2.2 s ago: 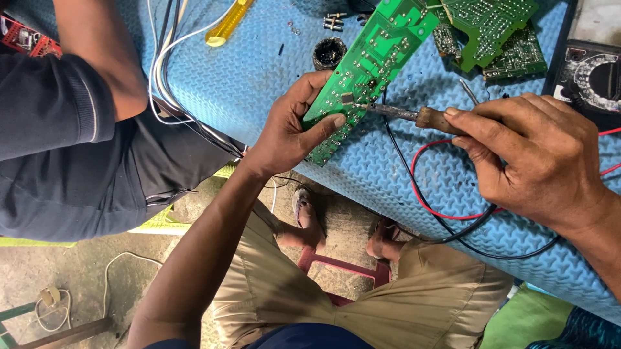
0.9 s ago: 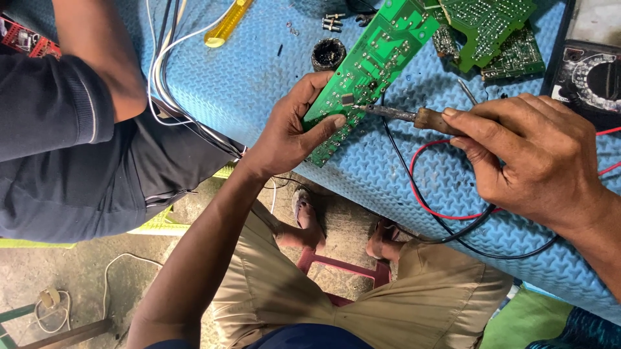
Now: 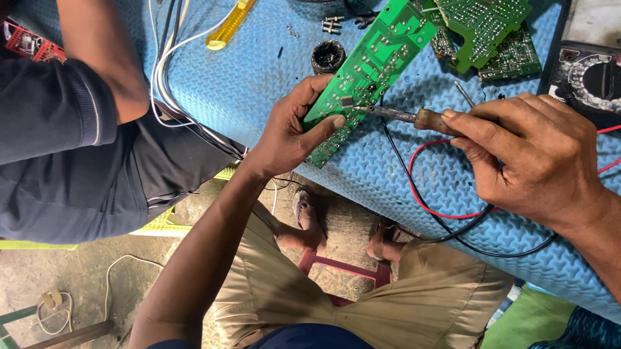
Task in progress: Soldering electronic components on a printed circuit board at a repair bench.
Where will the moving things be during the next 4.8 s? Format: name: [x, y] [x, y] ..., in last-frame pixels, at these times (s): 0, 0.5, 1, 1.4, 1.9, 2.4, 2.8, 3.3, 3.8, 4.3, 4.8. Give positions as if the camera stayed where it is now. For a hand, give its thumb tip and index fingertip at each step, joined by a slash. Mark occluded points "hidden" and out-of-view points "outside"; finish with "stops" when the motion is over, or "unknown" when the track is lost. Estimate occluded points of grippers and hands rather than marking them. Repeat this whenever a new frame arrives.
long green circuit board: [370, 81] [369, 80] [365, 75] [331, 45] [300, 37] [287, 50] [289, 53] [303, 54] [336, 55] [370, 63] [377, 82]
wooden-handled soldering iron: [430, 120] [432, 120] [436, 118] [449, 99] [437, 67] [370, 43] [371, 44] [377, 45] [458, 69] [448, 100] [444, 114]
left hand: [342, 119]/[345, 85] [341, 119]/[344, 85] [331, 120]/[342, 78] [313, 106]/[308, 56] [291, 101]/[278, 55] [282, 102]/[285, 75] [285, 102]/[286, 74] [292, 104]/[295, 72] [318, 107]/[323, 83] [340, 102]/[349, 77] [343, 107]/[355, 89]
right hand: [454, 126]/[449, 119] [459, 125]/[453, 117] [461, 126]/[458, 115] [472, 115]/[471, 100] [468, 73]/[455, 67] [431, 44]/[361, 42] [422, 40]/[359, 45] [412, 54]/[378, 43] [494, 73]/[481, 66] [483, 97]/[469, 100] [473, 113]/[464, 113]

